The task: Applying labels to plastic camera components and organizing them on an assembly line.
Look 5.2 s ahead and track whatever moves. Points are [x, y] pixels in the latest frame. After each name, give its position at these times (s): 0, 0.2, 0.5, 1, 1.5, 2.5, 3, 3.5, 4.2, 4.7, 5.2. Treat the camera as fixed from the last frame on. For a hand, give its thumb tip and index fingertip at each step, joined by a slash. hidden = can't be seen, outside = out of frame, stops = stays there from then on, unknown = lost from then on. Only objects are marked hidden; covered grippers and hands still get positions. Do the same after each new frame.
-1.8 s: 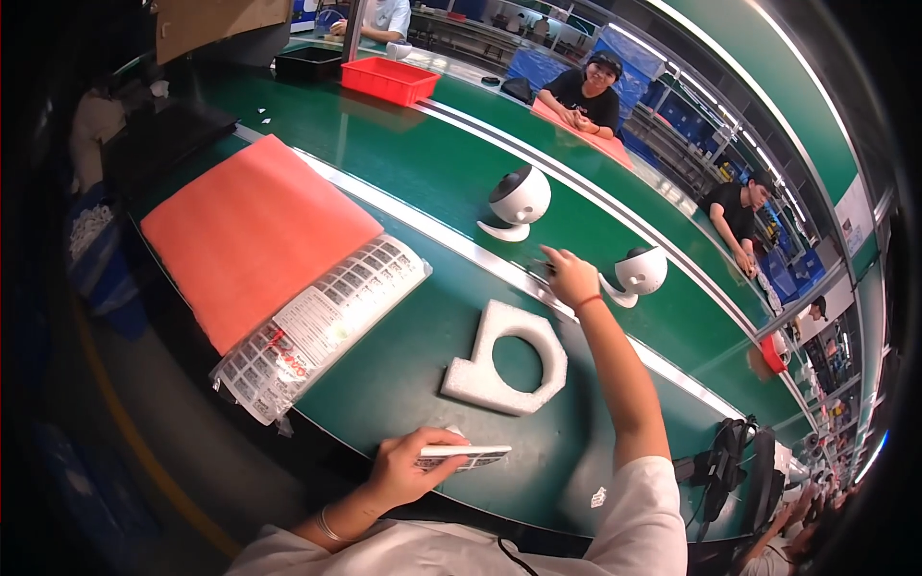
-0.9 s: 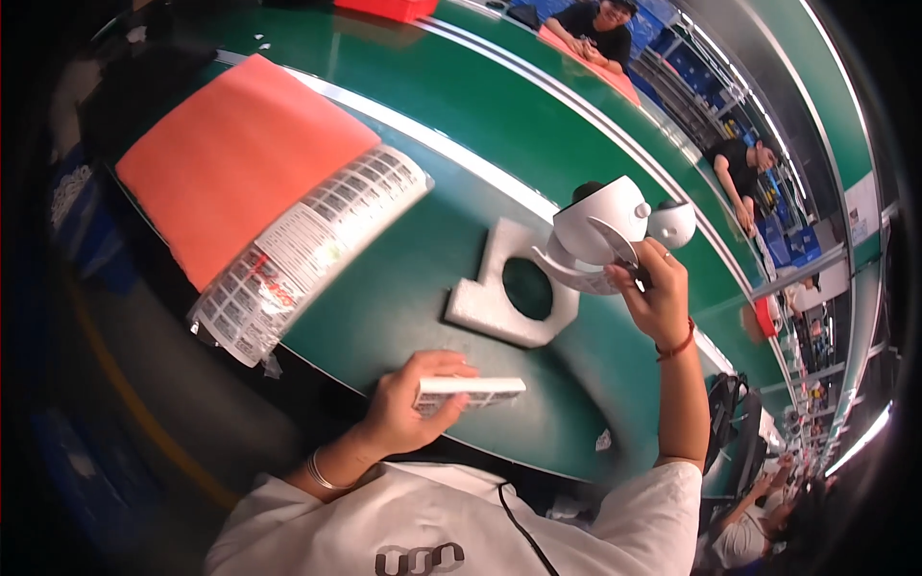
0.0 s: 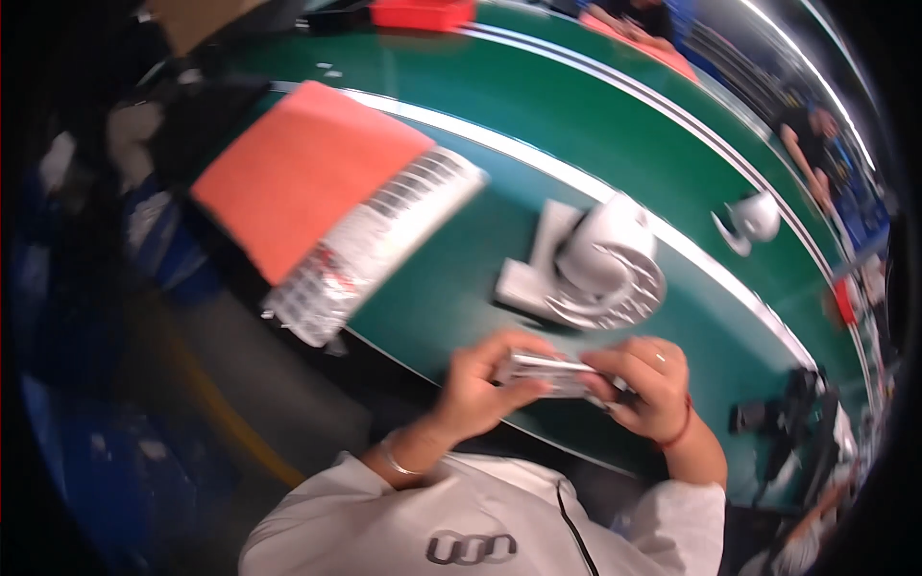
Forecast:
white spherical camera with stand: [608, 259] [608, 259] [608, 259] [608, 259] [608, 259] [608, 259] [608, 259] [608, 259] [608, 259] [608, 259] [636, 250]
small folded label sheet: [547, 374] [586, 374] [579, 368] [575, 364] [575, 358] [552, 375] [549, 378] [549, 378] [543, 378] [545, 381] [550, 382]
black tweezers: [617, 386] [641, 388] [694, 367] [654, 343] [630, 404] [613, 360] [610, 354] [612, 346] [584, 335] [718, 402] [688, 258]
left hand: [549, 384]/[545, 348] [571, 371]/[574, 360] [555, 358]/[561, 349] [542, 346]/[547, 340] [545, 360]/[552, 318] [512, 388]/[527, 334] [514, 392]/[533, 362] [518, 389]/[534, 364] [515, 389]/[535, 367] [531, 400]/[537, 371] [539, 396]/[548, 370]
right hand: [586, 378]/[592, 362] [614, 381]/[623, 378] [695, 340]/[673, 348] [647, 380]/[661, 335] [604, 405]/[612, 385] [624, 395]/[618, 375] [619, 379]/[614, 362] [617, 372]/[617, 360] [587, 365]/[587, 347] [714, 355]/[706, 328] [655, 270]/[680, 268]

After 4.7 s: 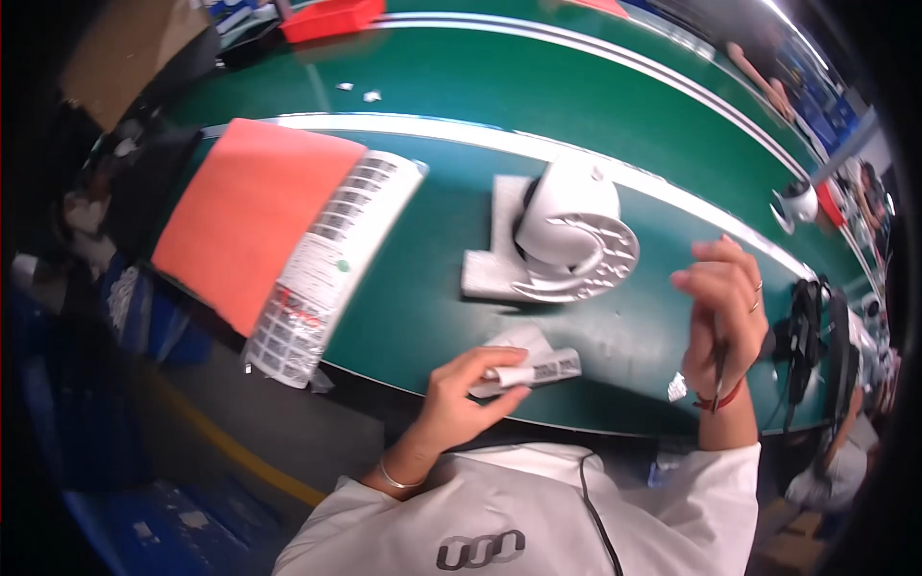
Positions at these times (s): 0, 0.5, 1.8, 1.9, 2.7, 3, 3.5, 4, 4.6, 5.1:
white spherical camera with stand: [572, 226] [583, 209] [688, 119] [689, 119] [746, 131] stops
white foam holder with round hole: [504, 249] [504, 249] [504, 249] [504, 249] [504, 249] [504, 249] [504, 249] [548, 239] [560, 251] [561, 254]
black tweezers: [719, 353] [648, 198] hidden hidden [638, 167] [639, 168] [640, 170] [590, 181] [579, 184] [578, 187]
left hand: [521, 388]/[517, 358] [527, 383]/[529, 354] [523, 389]/[484, 320] [523, 389]/[480, 319] [527, 392]/[508, 327] stops
right hand: [703, 300]/[685, 276] [614, 220]/[642, 210] [642, 173]/[648, 156] [642, 173]/[649, 156] [641, 171]/[647, 161] [641, 172]/[648, 173] [641, 172]/[645, 173] [580, 187]/[586, 180] [584, 199]/[587, 191] [586, 205]/[591, 197]

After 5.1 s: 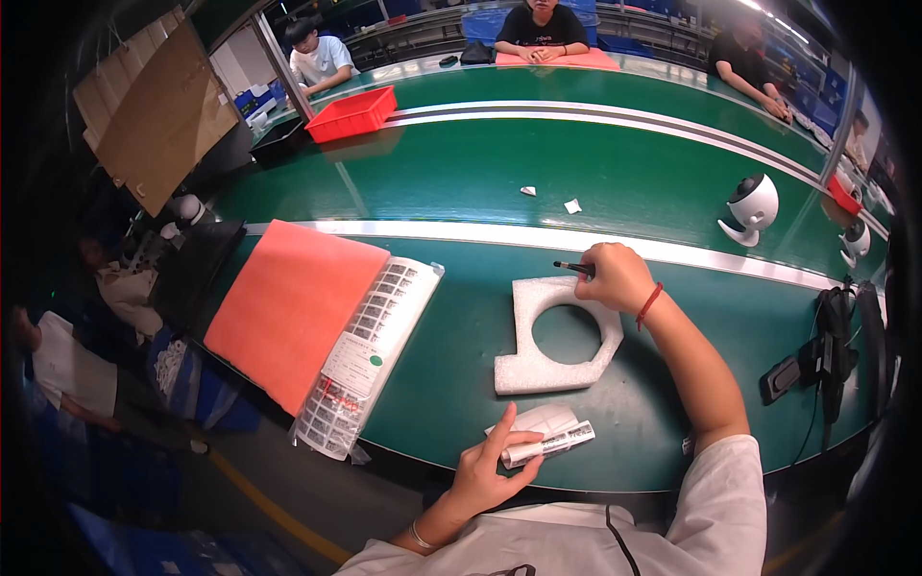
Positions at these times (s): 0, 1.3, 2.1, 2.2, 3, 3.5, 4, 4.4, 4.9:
small folded label sheet: [547, 436] [529, 430] [532, 430] [533, 430] [537, 431] [554, 431] stops
black tweezers: [576, 268] [541, 275] [534, 282] [532, 282] [532, 282] [570, 290] [573, 273] stops
left hand: [540, 459]/[510, 402] [513, 442]/[489, 384] [510, 440]/[493, 381] [512, 440]/[494, 381] [515, 443]/[498, 385] [543, 451]/[520, 391] [548, 444]/[523, 381] stops
right hand: [584, 284]/[590, 275] [562, 296]/[569, 284] [552, 279]/[546, 262] [554, 283]/[548, 266] [556, 286]/[549, 258] [576, 287]/[570, 271] [577, 279]/[574, 265] [580, 281]/[578, 268] [576, 277]/[571, 261]

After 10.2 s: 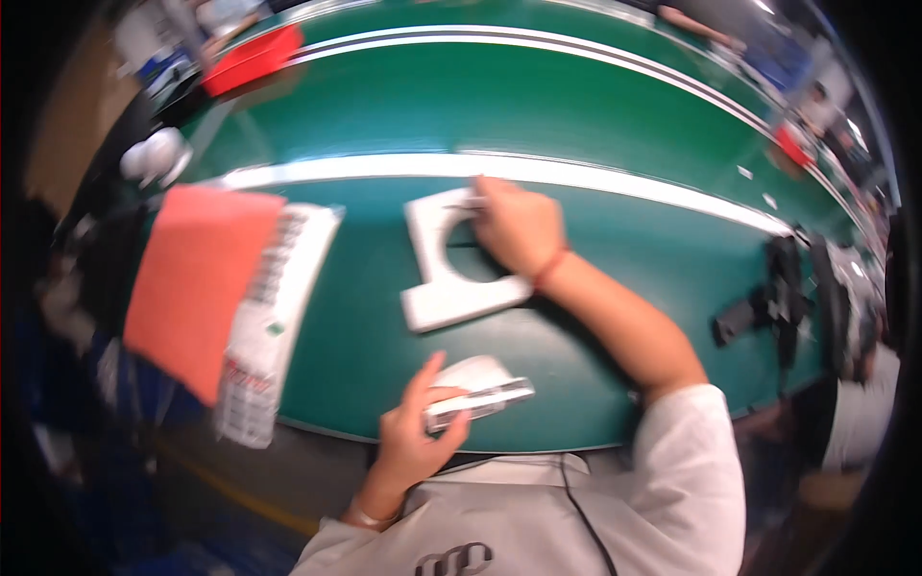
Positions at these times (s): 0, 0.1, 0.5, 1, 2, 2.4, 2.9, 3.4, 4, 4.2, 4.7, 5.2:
small folded label sheet: [478, 395] [468, 395] [456, 394] [456, 394] [451, 392] [449, 391] [451, 392] [449, 390] [452, 393] [453, 394] [481, 396] [445, 399]
black tweezers: [467, 207] [446, 214] [426, 216] [416, 222] [409, 211] [410, 210] [409, 208] [408, 210] [411, 213] [416, 214] [455, 215] [451, 190]
left hand: [462, 412]/[446, 373] [447, 412]/[440, 388] [435, 407]/[409, 347] [440, 408]/[416, 354] unknown
right hand: [481, 208]/[481, 199] [467, 209]/[468, 204] [450, 211]/[456, 208] [440, 213]/[444, 211] [435, 209]/[438, 202] [435, 208]/[440, 200] [435, 209]/[439, 200] [436, 211]/[438, 199] [439, 215]/[441, 198] [440, 216]/[442, 197] [470, 216]/[466, 205] [453, 196]/[463, 185]

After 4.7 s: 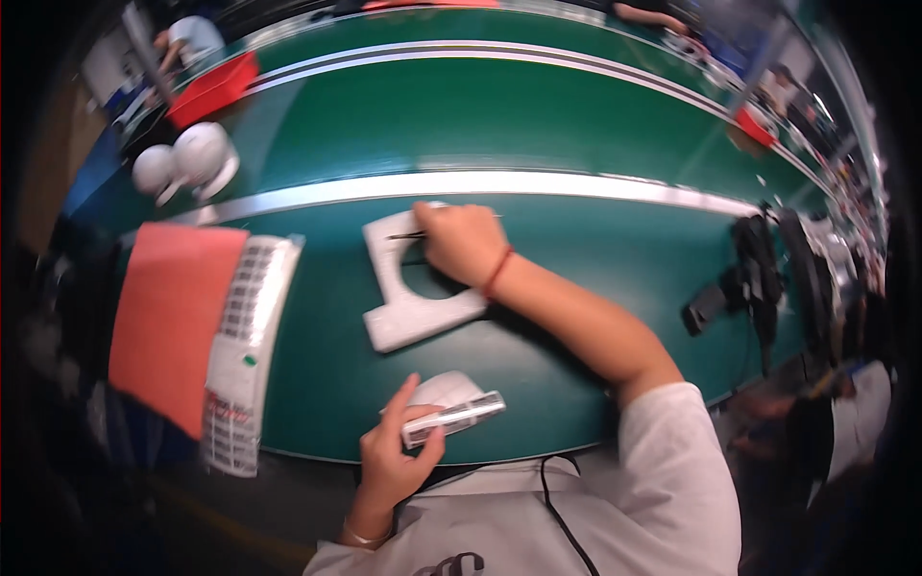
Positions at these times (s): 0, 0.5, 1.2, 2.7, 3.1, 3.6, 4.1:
white spherical camera with stand: [205, 156] [205, 156] [226, 146] [430, 248] stops
small folded label sheet: [452, 412] [415, 418] [387, 409] [411, 439] [420, 410] [414, 397] [420, 412]
black tweezers: [411, 235] [404, 210] [241, 186] [469, 438] [533, 340] [490, 401] [455, 360]
left hand: [435, 430]/[408, 382] [412, 430]/[383, 399] [397, 425]/[368, 392] [427, 426]/[418, 413] [406, 401]/[402, 390] [418, 399]/[375, 363] [423, 408]/[373, 367]
right hand: [425, 234]/[420, 223] [406, 216]/[415, 204] [252, 187]/[247, 174] [443, 425]/[447, 416] [522, 344]/[511, 329] [470, 412]/[444, 395] [496, 381]/[471, 371]

